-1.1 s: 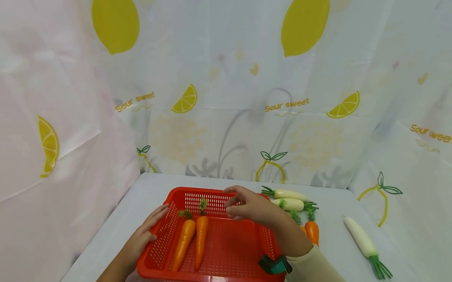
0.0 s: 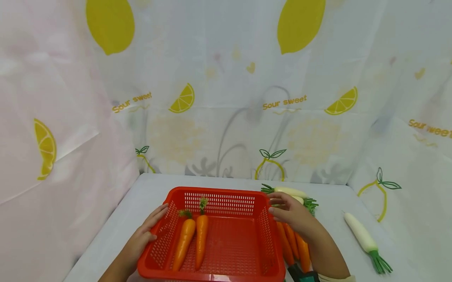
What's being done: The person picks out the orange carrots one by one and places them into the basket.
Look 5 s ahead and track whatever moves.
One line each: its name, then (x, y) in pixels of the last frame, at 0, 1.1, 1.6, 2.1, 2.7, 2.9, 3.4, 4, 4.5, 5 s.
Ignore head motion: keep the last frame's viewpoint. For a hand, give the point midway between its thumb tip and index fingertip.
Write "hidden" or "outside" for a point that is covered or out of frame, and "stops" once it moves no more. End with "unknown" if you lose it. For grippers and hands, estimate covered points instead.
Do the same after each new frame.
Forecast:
right hand: (264, 203) (291, 212) (301, 216) (305, 221) (305, 227) (305, 229) (306, 230) (308, 231) (310, 230) (312, 225)

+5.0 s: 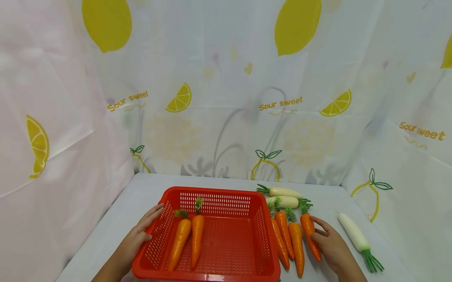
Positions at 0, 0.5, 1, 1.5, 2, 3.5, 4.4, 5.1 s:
orange carrot with green top: (310, 236) (308, 234) (304, 230) (298, 227) (292, 218) (245, 210) (223, 222) (213, 226)
right hand: (307, 225) (305, 222) (302, 219) (295, 216) (289, 206) (238, 199) (214, 214) (203, 218)

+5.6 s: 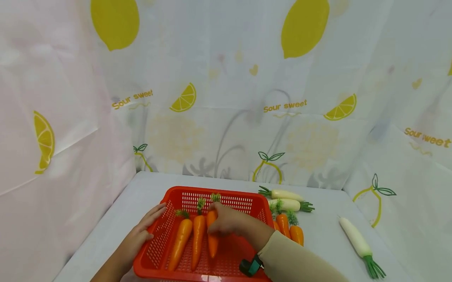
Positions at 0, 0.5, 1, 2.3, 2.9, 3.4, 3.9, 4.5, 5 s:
orange carrot with green top: (213, 233) (212, 237) (210, 241) stops
right hand: (203, 223) (203, 228) (202, 230) (201, 225) (207, 217) (221, 206) (244, 206) (269, 204) (277, 214)

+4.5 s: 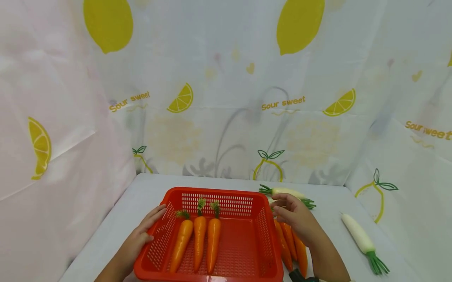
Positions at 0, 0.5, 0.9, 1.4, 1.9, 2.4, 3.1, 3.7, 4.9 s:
right hand: (269, 203) (278, 212) (285, 218) (289, 219) (290, 227) (291, 231) (294, 231) (297, 229) (293, 225)

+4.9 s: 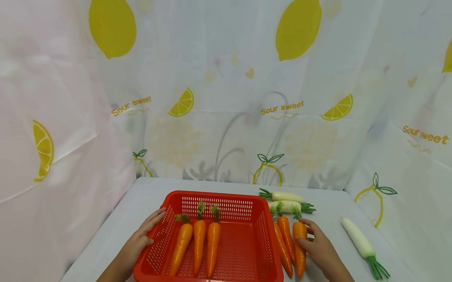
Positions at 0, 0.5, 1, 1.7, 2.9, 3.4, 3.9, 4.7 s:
orange carrot with green top: (300, 247) (299, 245) (295, 242) (286, 229) (258, 216) (250, 217) (241, 224) (232, 234)
right hand: (293, 228) (292, 226) (289, 222) (280, 210) (250, 200) (242, 203) (233, 211) (223, 219)

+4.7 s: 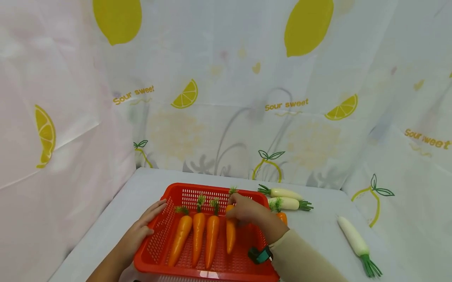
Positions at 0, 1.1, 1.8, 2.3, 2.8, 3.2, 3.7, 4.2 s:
orange carrot with green top: (231, 228) (226, 237) (226, 240) stops
right hand: (223, 214) (216, 223) (217, 226) (216, 225) (215, 223) (218, 219) (228, 215) (246, 211)

